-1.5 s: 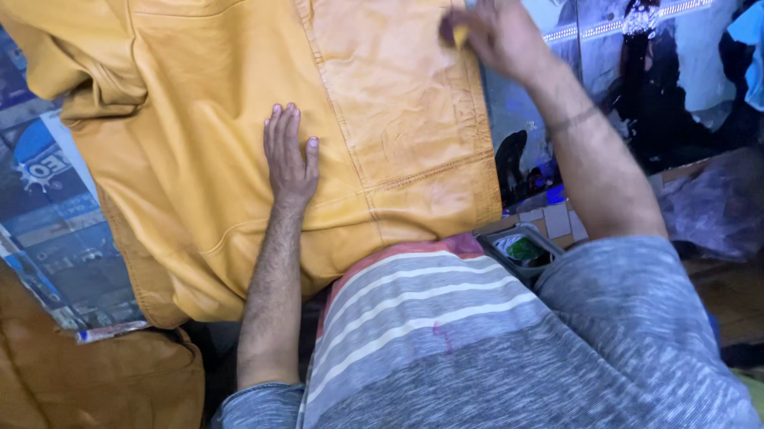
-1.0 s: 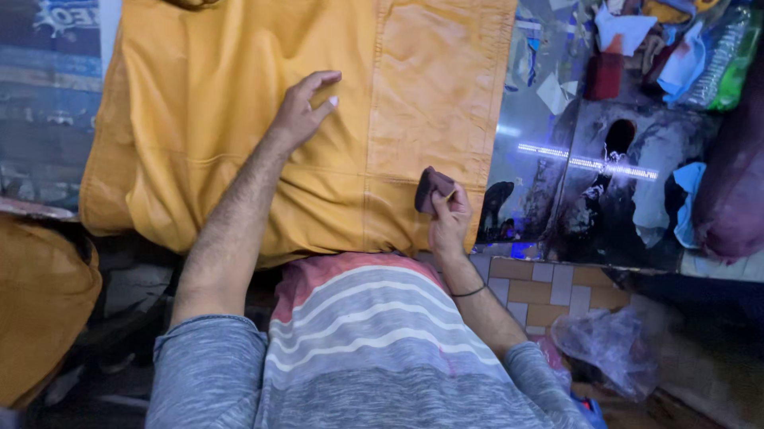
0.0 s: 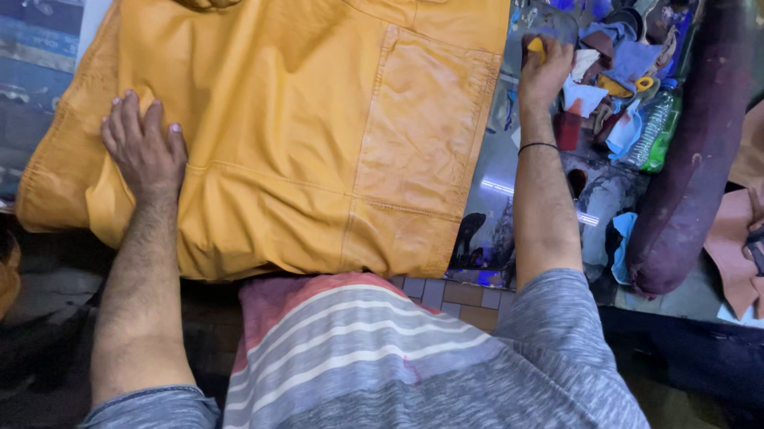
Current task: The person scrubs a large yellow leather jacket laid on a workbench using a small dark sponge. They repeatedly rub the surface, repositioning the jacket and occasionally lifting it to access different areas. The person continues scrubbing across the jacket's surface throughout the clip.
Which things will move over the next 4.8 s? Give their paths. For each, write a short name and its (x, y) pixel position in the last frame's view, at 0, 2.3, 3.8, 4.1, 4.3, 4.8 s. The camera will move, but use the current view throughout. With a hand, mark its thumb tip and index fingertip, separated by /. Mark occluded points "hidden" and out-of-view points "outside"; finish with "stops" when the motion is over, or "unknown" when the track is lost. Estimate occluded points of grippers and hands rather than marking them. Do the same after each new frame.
yellow leather jacket: (281, 107) (387, 124) (339, 92) (350, 90) (357, 87) (352, 84)
small dark cloth-wrapped sponge: (535, 49) hidden (505, 73) (503, 72) (503, 70) (499, 64)
left hand: (172, 133)/(156, 114) (203, 78)/(183, 53) (5, 198)/outside (183, 73)/(176, 72) (263, 149)/(261, 135) (256, 124)/(276, 103)

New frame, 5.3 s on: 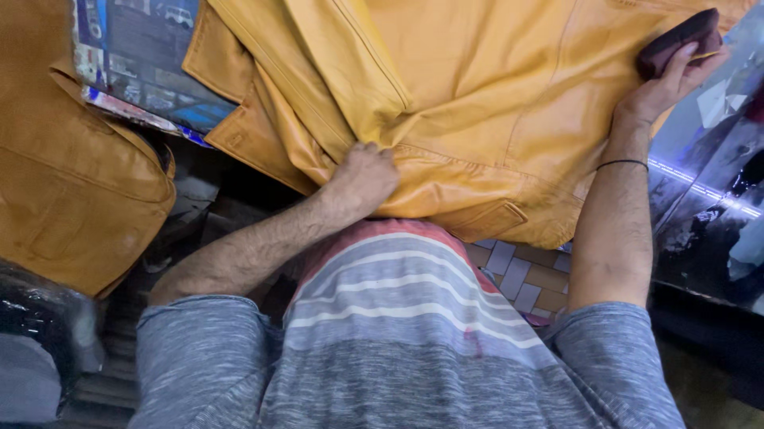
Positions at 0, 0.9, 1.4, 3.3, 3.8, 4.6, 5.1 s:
yellow leather jacket: (466, 72) (449, 67) (450, 25) hidden (424, 31) (418, 36) (413, 35)
small dark cloth-wrapped sponge: (678, 45) (486, 151) (475, 151) (629, 38) (467, 5) (470, 8) (491, 84)
left hand: (386, 180)/(382, 174) (338, 118)/(336, 108) outside unknown
right hand: (695, 40)/(733, 30) (497, 153)/(502, 140) (479, 152)/(487, 138) (645, 40)/(661, 32) outside outside (499, 84)/(507, 73)

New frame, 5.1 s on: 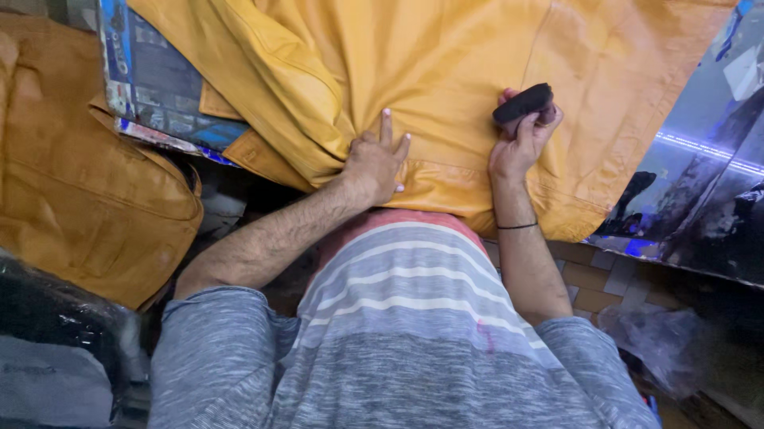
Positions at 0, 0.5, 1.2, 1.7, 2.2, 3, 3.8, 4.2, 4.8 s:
yellow leather jacket: (442, 66) (449, 72) (529, 52) (540, 32) (546, 21) (495, 71) (532, 55) (544, 87) (544, 87)
small dark cloth-wrapped sponge: (524, 107) (516, 106) (521, 111) (581, 44) (657, 21) (538, 137) (568, 171) outside (723, 223)
left hand: (398, 188)/(406, 138) (349, 137)/(341, 107) (399, 105)/(401, 64) (413, 10)/outside (431, 29)/outside (403, 153)/(416, 72) (535, 54)/outside (513, 72)/(508, 25) (514, 71)/(511, 33)
right hand: (532, 107)/(539, 95) (526, 108)/(535, 98) (531, 112)/(538, 103) (594, 53)/(595, 39) (683, 20)/(694, 13) (556, 137)/(555, 126) (583, 174)/(586, 161) outside (732, 225)/(744, 217)

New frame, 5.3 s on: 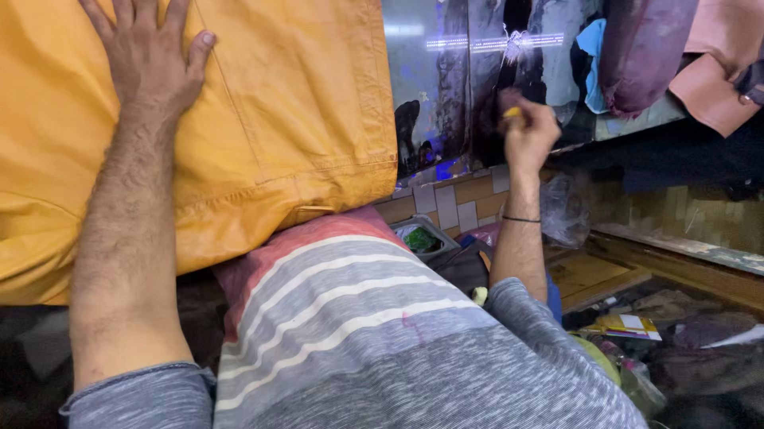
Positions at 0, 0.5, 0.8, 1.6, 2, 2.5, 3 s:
yellow leather jacket: (161, 83) (161, 83) (161, 83) (161, 83) (161, 83) (161, 83) outside
small dark cloth-wrapped sponge: (511, 108) (512, 127) (515, 121) (503, 103) (494, 124) (497, 123) (352, 101)
left hand: (209, 44)/outside (206, 53)/(183, 16) (205, 49)/(182, 21) (203, 41)/(177, 9) (221, 52)/(196, 1) (222, 54)/outside (74, 112)/(52, 21)
right hand: (524, 120)/(530, 107) (518, 134)/(516, 115) (516, 132)/(523, 113) (518, 118)/(519, 104) (506, 132)/(506, 119) (498, 135)/(504, 126) (364, 105)/(367, 89)

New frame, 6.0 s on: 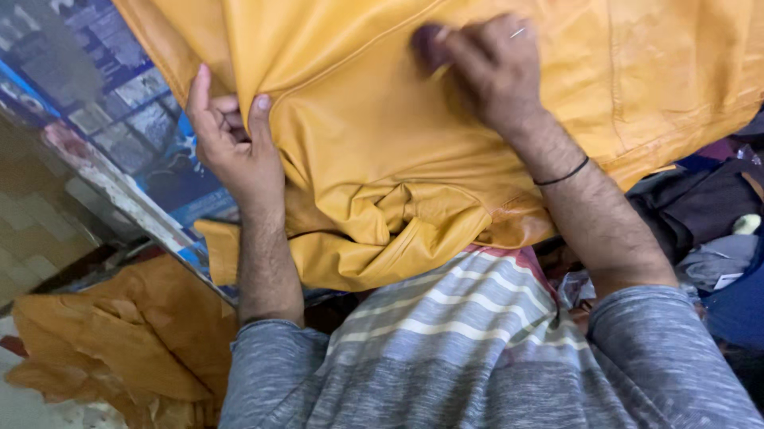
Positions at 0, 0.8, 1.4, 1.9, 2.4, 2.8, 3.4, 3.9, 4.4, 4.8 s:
yellow leather jacket: (406, 77) (405, 90) (416, 87) (420, 91) (415, 85) (411, 83) (400, 88) (411, 82) (410, 81) (420, 79)
small dark cloth-wrapped sponge: (432, 48) (343, 92) (554, 34) (536, 58) (518, 52) (507, 45) (420, 89) (376, 166) (453, 62) (404, 144)
left hand: (262, 101)/(202, 77) (264, 105)/(216, 92) (312, 148)/(236, 125) (428, 247)/(406, 184) (402, 204)/(399, 189) (405, 200)/(397, 192) (412, 228)/(411, 205) (426, 241)/(426, 197) (424, 249)/(427, 201) (426, 252)/(429, 204)
right hand: (497, 41)/(485, 19) (391, 88)/(370, 71) (556, 43)/(552, 29) (544, 66)/(543, 47) (517, 63)/(520, 42) (510, 55)/(512, 36) (439, 102)/(422, 89) (404, 136)/(385, 125) (458, 108)/(442, 91) (434, 126)/(422, 118)

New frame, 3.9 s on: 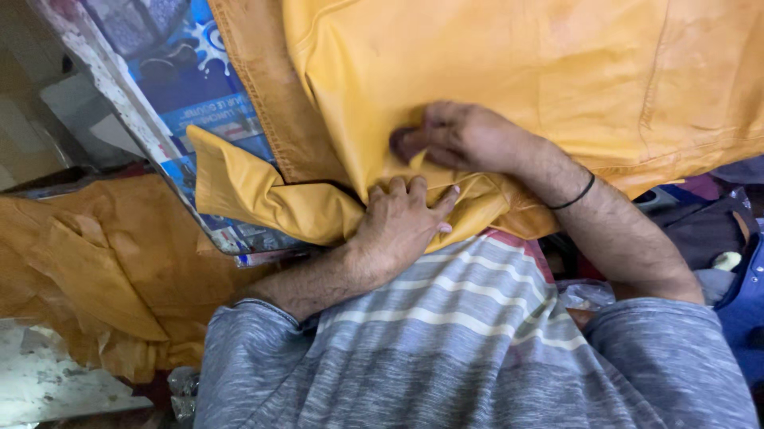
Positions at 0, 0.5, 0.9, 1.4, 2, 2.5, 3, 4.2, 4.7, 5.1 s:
yellow leather jacket: (472, 60) (471, 60) (479, 60) (476, 56) (488, 52) (493, 35) (497, 15) (513, 36) (498, 42) (498, 29)
small dark cloth-wrapped sponge: (408, 145) (511, 49) (441, 127) (562, 53) (579, 58) (645, 57) (595, 30) (560, 126) (513, 123) (648, 112)
left hand: (447, 233)/(453, 188) (444, 241)/(455, 192) (445, 245)/(456, 196) (443, 253)/(457, 205) (462, 209)/(476, 171) (457, 217)/(481, 197) (466, 229)/(485, 201) (467, 229)/(491, 204) (461, 220)/(485, 199) (465, 222)/(481, 188)
right hand: (444, 118)/(429, 102) (501, 100)/(493, 77) (476, 113)/(467, 102) (574, 73)/(566, 54) (587, 92)/(598, 70) (633, 86)/(640, 64) (603, 50)/(602, 44) (574, 140)/(570, 123) (538, 131)/(534, 111) (638, 137)/(652, 117)

